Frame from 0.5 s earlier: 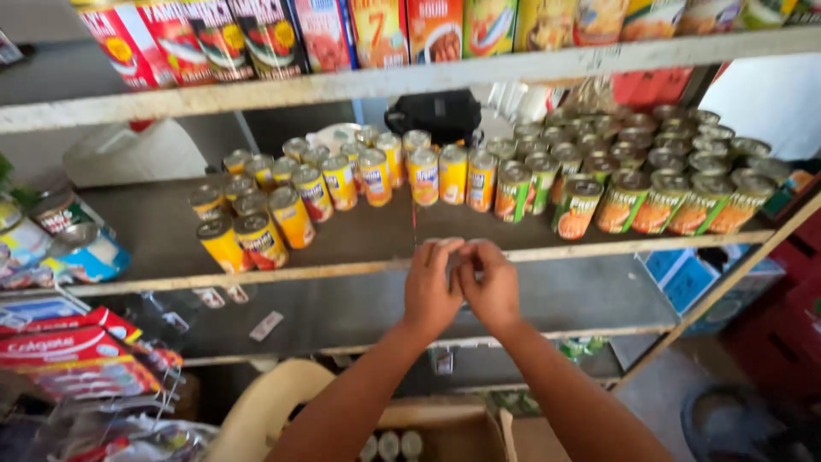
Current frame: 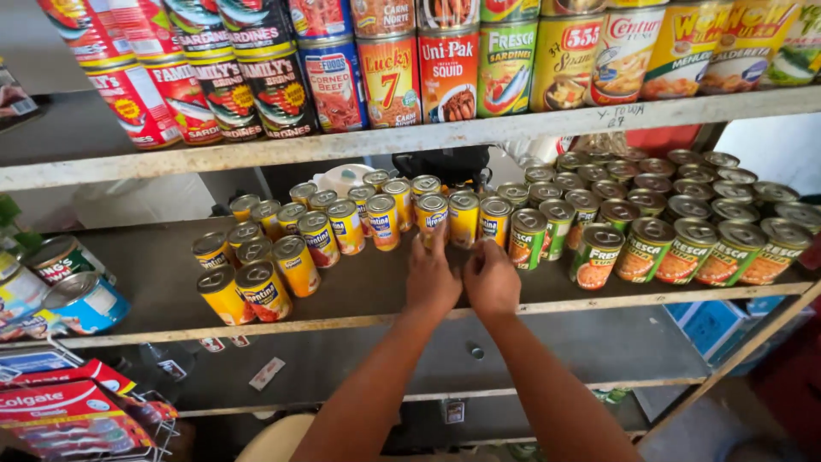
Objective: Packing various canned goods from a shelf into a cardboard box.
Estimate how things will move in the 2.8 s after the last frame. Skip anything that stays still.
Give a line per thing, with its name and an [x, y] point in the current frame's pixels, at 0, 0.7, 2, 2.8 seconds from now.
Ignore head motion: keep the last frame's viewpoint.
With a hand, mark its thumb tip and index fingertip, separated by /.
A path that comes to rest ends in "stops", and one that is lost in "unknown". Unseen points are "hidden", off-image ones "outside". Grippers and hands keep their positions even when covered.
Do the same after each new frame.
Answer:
yellow Argentina can: [432, 218] [432, 218] [463, 254] [471, 233]
yellow Argentina can: [463, 218] [463, 218] [453, 211] [435, 218]
left hand: [458, 267]/[440, 220] [441, 237]/[427, 209] [444, 214]/[446, 203] [449, 242]/[422, 210]
right hand: [472, 257]/[476, 249] [468, 261]/[478, 241] [446, 260]/[487, 241] [452, 242]/[495, 230]

